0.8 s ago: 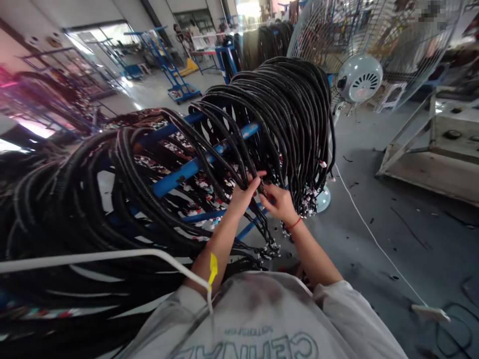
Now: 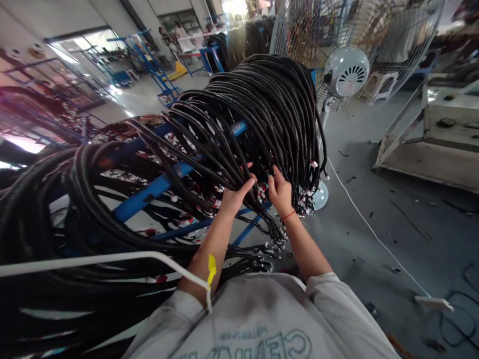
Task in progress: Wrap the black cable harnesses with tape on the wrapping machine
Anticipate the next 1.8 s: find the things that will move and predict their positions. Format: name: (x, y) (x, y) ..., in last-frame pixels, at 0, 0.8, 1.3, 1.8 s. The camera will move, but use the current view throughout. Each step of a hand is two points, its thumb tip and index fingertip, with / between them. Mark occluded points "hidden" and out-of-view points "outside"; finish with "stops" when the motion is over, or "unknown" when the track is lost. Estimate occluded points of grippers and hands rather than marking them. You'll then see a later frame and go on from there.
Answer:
bunch of black cable harnesses: (221, 155) (227, 152) (227, 150) (231, 151)
left hand: (253, 179)/(249, 165) (258, 179)/(259, 174) (255, 179)/(255, 167) unknown
right hand: (266, 179)/(266, 171) (267, 182)/(266, 177) (273, 175)/(271, 179) (276, 175)/(272, 180)

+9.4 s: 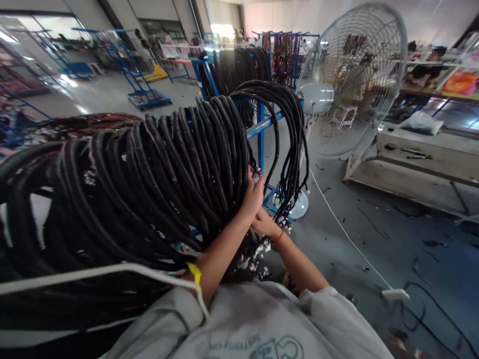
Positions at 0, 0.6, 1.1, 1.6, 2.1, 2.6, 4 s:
small bunch of black cable harnesses: (290, 125) (290, 125) (277, 129) (268, 135) (266, 136) (262, 134) (263, 139)
right hand: (240, 216)/(238, 209) (271, 179)/(264, 178) (269, 169)/(270, 179) (275, 170)/(279, 171) (276, 172)/(278, 172) (276, 177)/(275, 173) (286, 169)/(287, 164)

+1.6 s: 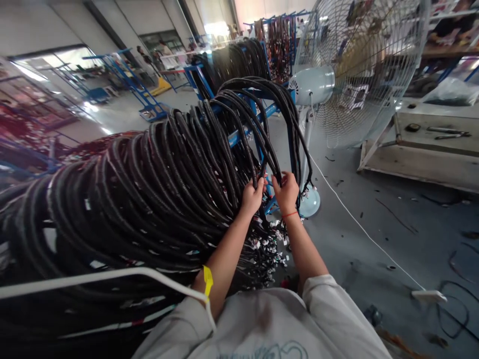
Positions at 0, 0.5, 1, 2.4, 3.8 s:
left hand: (264, 176)/(267, 177) (264, 176)/(267, 177) (270, 180)/(268, 179) (276, 178)/(272, 175) (279, 179)/(276, 173)
right hand: (274, 177)/(278, 176) (275, 178)/(277, 177) (274, 185)/(274, 179) (287, 173)/(287, 166) (280, 175)/(280, 185)

